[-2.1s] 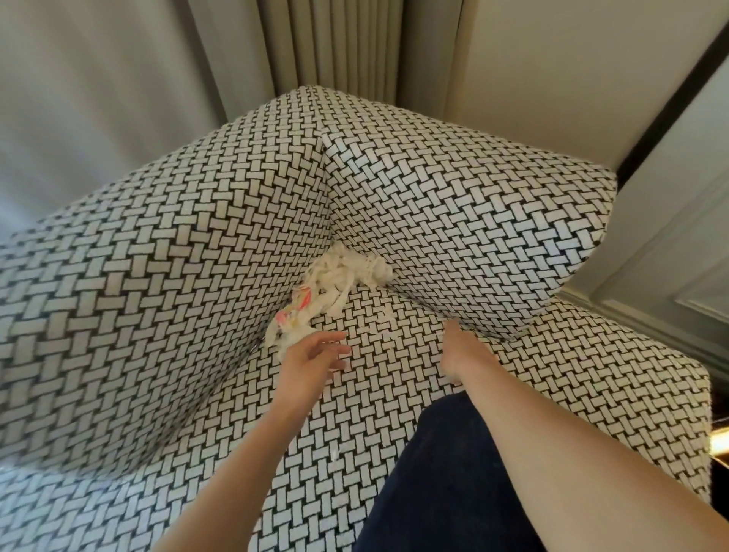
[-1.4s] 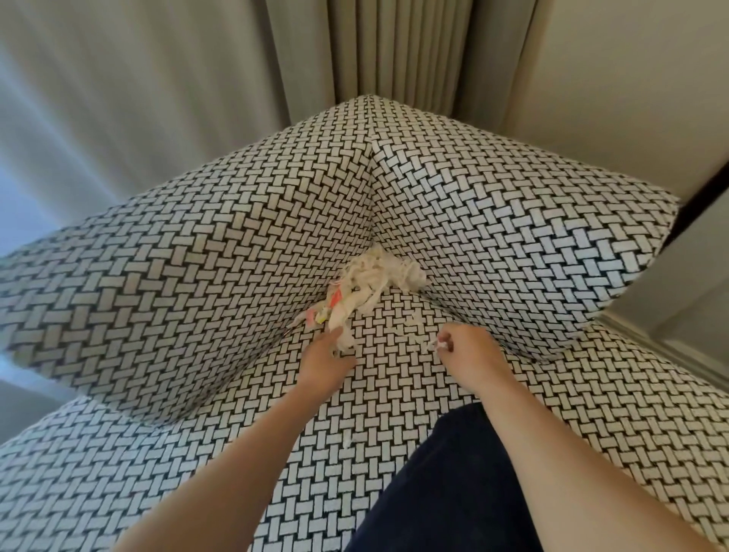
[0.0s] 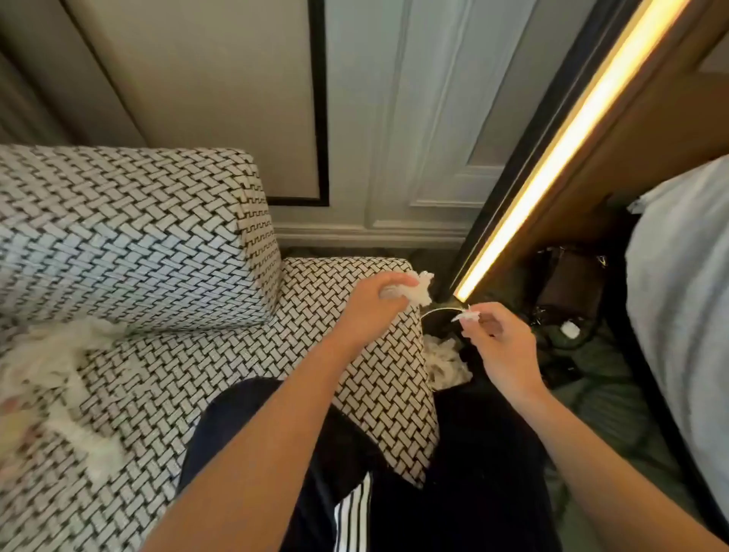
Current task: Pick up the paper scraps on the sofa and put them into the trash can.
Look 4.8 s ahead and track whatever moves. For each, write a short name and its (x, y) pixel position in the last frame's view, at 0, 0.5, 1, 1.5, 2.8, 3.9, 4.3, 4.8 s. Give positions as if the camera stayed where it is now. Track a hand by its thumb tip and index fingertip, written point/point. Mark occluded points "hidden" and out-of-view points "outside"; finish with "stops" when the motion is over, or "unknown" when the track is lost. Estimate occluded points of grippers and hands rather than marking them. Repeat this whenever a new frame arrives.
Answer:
small crumpled white tissue: (412, 290) (481, 316) (464, 343) hidden hidden hidden hidden hidden
tiny white paper scrap: (466, 316) (504, 345) (536, 398) stops
pink and yellow printed wrapper: (11, 432) (11, 432) (11, 432) (11, 432) (11, 432) outside (23, 442) (231, 284)
twisted white tissue strip: (85, 442) (85, 442) (85, 442) (85, 442) (85, 442) (134, 385) (130, 378) (344, 288)
left hand: (410, 298)/(423, 280) (481, 324)/(489, 295) (450, 326)/(460, 305) (294, 303)/(307, 284) outside outside/(8, 472) (5, 501)/(28, 479) (214, 347)/(226, 330)
right hand: (463, 316)/(461, 313) (507, 341)/(503, 343) (507, 335)/(502, 328) (377, 298)/(366, 289) (111, 507)/(78, 470) (130, 393)/(110, 399) (132, 393)/(108, 396) (352, 303)/(343, 297)

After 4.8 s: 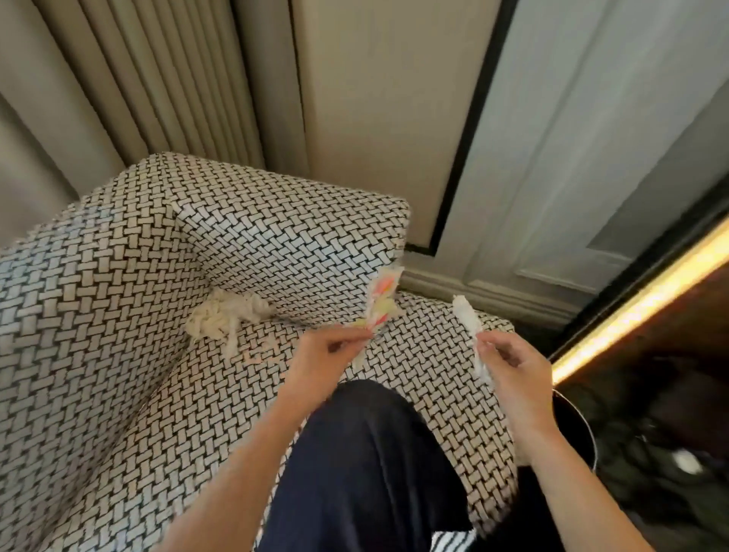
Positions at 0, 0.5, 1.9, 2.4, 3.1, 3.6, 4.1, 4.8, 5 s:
pink and yellow printed wrapper: (383, 297) (547, 349) (557, 425) (557, 425) hidden hidden hidden hidden hidden
twisted white tissue strip: (470, 327) (608, 417) (593, 415) hidden hidden hidden hidden hidden hidden
left hand: (363, 341)/(377, 330) (530, 364)/(547, 369) (570, 404)/(577, 397) (536, 365)/(543, 361) (275, 332)/(286, 320) (250, 376)/(201, 348) (247, 375)/(204, 349) (234, 304)/(223, 313) (245, 304)/(226, 309)
right hand: (479, 341)/(474, 333) (619, 417)/(622, 407) (636, 423)/(619, 422) (636, 393)/(611, 383) (371, 320)/(364, 318) (258, 337)/(250, 322) (246, 327)/(242, 306) (249, 336)/(254, 305) (242, 339)/(251, 305)

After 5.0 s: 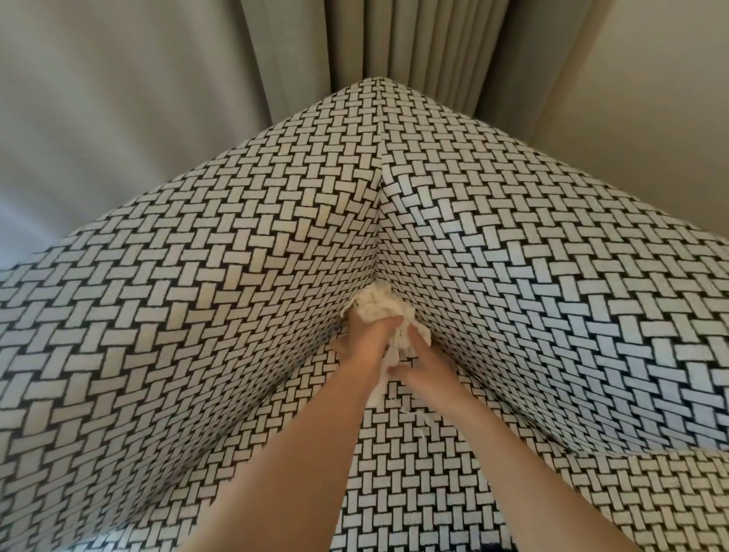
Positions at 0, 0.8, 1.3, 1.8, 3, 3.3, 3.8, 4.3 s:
bunch of torn white tissue: (384, 313) (389, 314) (417, 357) (431, 420) (419, 412) stops
white tissue wad: hidden hidden hidden (518, 452) (547, 490) (546, 489) (621, 543) outside
ragged white tissue strip: hidden hidden hidden hidden (468, 399) (458, 406) (567, 417) outside
left hand: (403, 319)/(372, 306) (415, 326)/(388, 304) (430, 392)/(421, 359) (412, 462)/(382, 385) (474, 444)/(487, 401) (457, 422)/(467, 400) (564, 426)/(584, 401) outside
right hand: (385, 366)/(406, 317) (396, 381)/(405, 324) (450, 414)/(439, 385) (534, 459)/(543, 435) (566, 480)/(566, 465) (571, 480)/(570, 466) (660, 551)/(660, 524) outside

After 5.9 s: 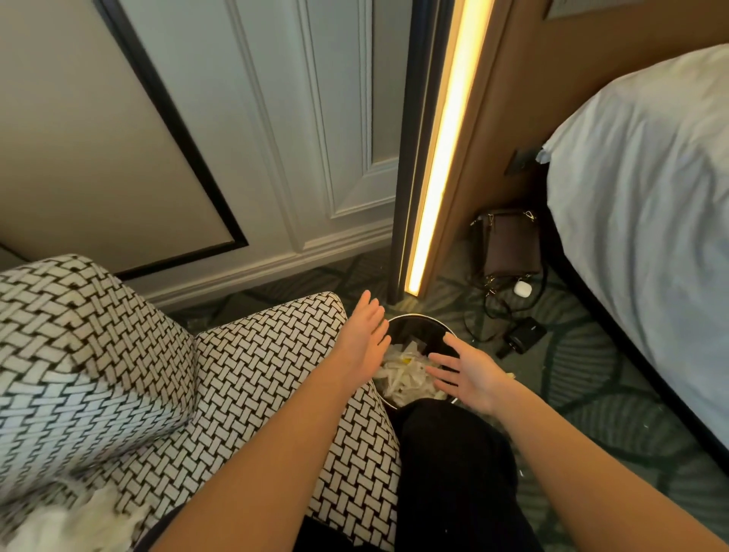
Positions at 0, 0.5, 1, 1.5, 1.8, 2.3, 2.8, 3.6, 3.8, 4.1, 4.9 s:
curved white tissue piece: hidden hidden hidden outside outside outside (63, 513) (249, 412) (328, 379) (410, 347) (420, 348)
small white tissue piece: hidden hidden hidden hidden hidden outside outside (128, 468) (243, 417) (354, 366) (385, 370)
left hand: (372, 300)/(375, 298) (303, 341)/(310, 324) outside outside outside outside/(19, 547) outside/(31, 547) (108, 447)/(121, 435) (232, 389)/(249, 379) (355, 349)/(365, 330) (372, 351)/(379, 336)
right hand: (442, 337)/(441, 338) (381, 347)/(373, 339) (62, 511)/(64, 500) outside outside (43, 530)/(24, 515) (67, 495)/(77, 470) (263, 396)/(263, 381) (343, 363)/(349, 353) (426, 342)/(426, 328) (442, 325)/(445, 320)

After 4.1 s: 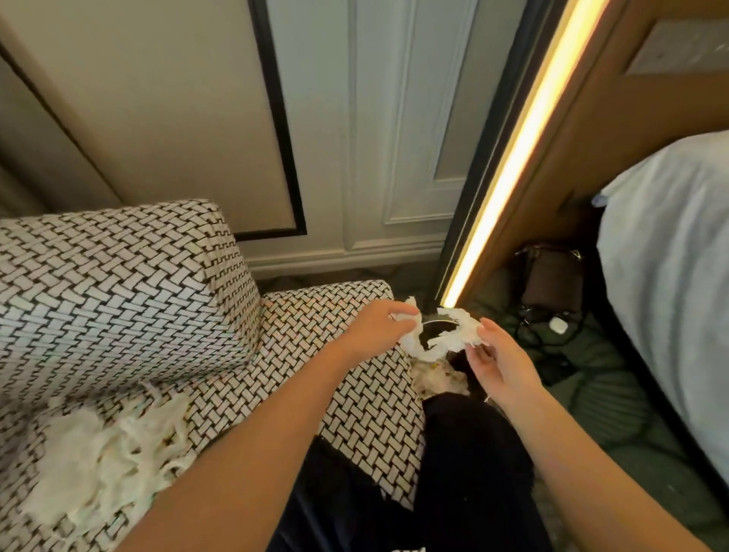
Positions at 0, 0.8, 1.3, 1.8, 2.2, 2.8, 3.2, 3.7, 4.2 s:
small white tissue piece: (410, 333) (430, 350) hidden hidden hidden hidden hidden hidden hidden
long crumpled white tissue: hidden hidden hidden hidden (103, 464) (137, 459) (127, 429) (144, 409) (154, 412)
torn white tissue shred: hidden hidden hidden hidden hidden hidden (93, 492) (133, 471) (97, 463)
left hand: (415, 318)/(423, 307) (421, 331)/(429, 321) (387, 315)/(395, 305) (186, 351)/(196, 338) (13, 489)/(34, 469) (34, 549)/(47, 531) (73, 521)/(85, 502) (119, 497)/(139, 449) (83, 464)/(88, 448)
right hand: (474, 329)/(474, 319) (486, 324)/(487, 323) (469, 305)/(464, 300) (267, 318)/(259, 311) (105, 420)/(97, 423) (146, 465)/(144, 456) (123, 423)/(136, 423) (142, 395)/(139, 399) (155, 398)/(148, 402)

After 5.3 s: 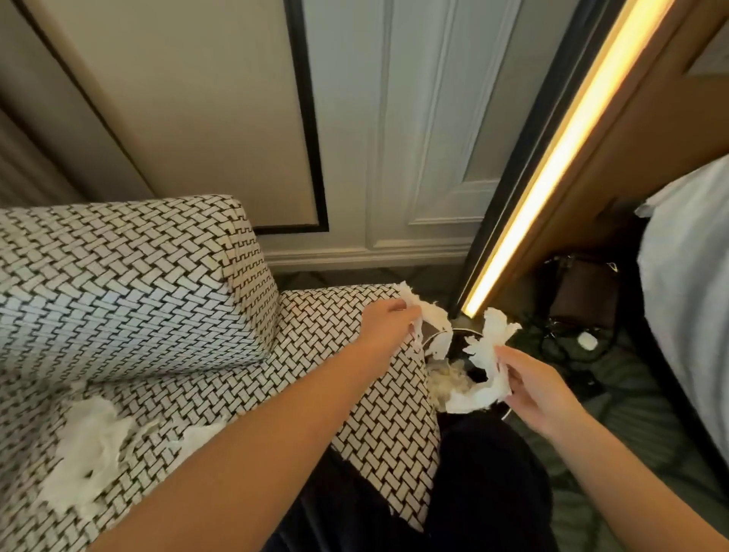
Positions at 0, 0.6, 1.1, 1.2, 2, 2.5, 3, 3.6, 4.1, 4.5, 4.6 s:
long crumpled white tissue: (489, 359) (506, 374) (465, 374) hidden hidden hidden hidden hidden hidden hidden hidden
torn white tissue shred: (431, 319) (465, 359) hidden hidden hidden hidden hidden hidden hidden hidden hidden
triangular white tissue scrap: (198, 439) (198, 439) (198, 439) (198, 439) (198, 439) (187, 460) (208, 480) (169, 482) (163, 457) (173, 413) (170, 415)
thin white tissue strip: hidden (154, 494) (154, 494) (154, 494) (154, 494) (154, 494) (154, 494) (154, 494) (190, 480) (184, 475) (164, 477)
left hand: (417, 312)/(423, 316) (463, 329)/(459, 323) (432, 336)/(432, 330) (425, 334)/(425, 326) (140, 382)/(150, 369) (43, 485)/(57, 471) (58, 533)/(66, 517) (184, 509)/(165, 465) (153, 497)/(161, 480) (141, 498)/(146, 491) (125, 500)/(131, 500)
right hand: (490, 352)/(483, 351) (510, 369)/(501, 369) (493, 353)/(492, 358) (493, 353)/(489, 354) (242, 337)/(234, 335) (166, 469)/(147, 456) (196, 498)/(182, 482) (143, 484)/(137, 479) (148, 454)/(137, 447) (159, 414)/(152, 408) (156, 417)/(143, 408)

